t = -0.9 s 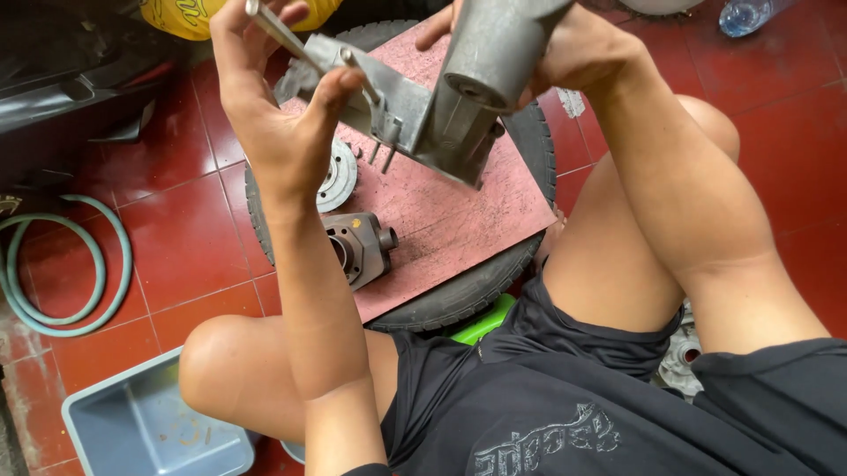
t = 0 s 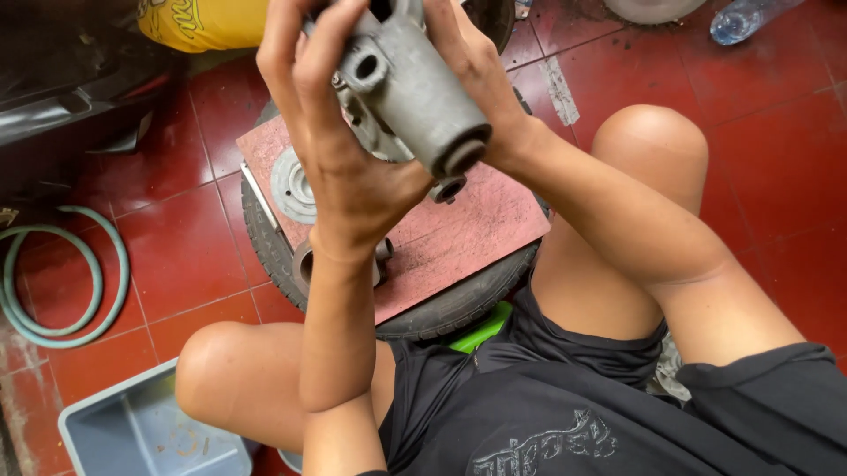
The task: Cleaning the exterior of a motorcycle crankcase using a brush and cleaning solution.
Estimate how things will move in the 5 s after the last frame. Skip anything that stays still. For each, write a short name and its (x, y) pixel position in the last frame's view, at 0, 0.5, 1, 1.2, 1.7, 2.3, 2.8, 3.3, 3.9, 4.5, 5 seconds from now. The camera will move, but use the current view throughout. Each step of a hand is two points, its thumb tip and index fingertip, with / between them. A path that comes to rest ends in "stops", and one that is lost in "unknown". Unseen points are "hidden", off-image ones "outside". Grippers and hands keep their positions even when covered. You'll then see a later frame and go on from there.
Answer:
gray metal motorcycle crankcase: (393, 86) (365, 63) (342, 56) (335, 56) (315, 56) (326, 72) (383, 60) (389, 62) (387, 64) (396, 68) (398, 64)
red-handled paintbrush: hidden (494, 27) (508, 14) (500, 26) (457, 42) (395, 55) (476, 71) (518, 134) (443, 65) hidden hidden
left hand: (480, 114)/(360, 10) (367, 114)/(243, 6) (262, 122)/(172, 7) (243, 136)/(176, 24) (215, 129)/(156, 47) (302, 121)/(211, 14) (388, 181)/(299, 31) (390, 188)/(294, 31) (433, 183)/(333, 38) (431, 191)/(320, 27) (428, 187)/(323, 25)
right hand: (395, 87)/outside outside/(492, 29) (482, 11)/(510, 21) (480, 26)/(481, 19) (443, 48)/(445, 37) (413, 79)/(401, 62) (460, 93)/(459, 72) (582, 156)/(577, 118) (546, 126)/(515, 46) (441, 16)/(436, 6) unknown

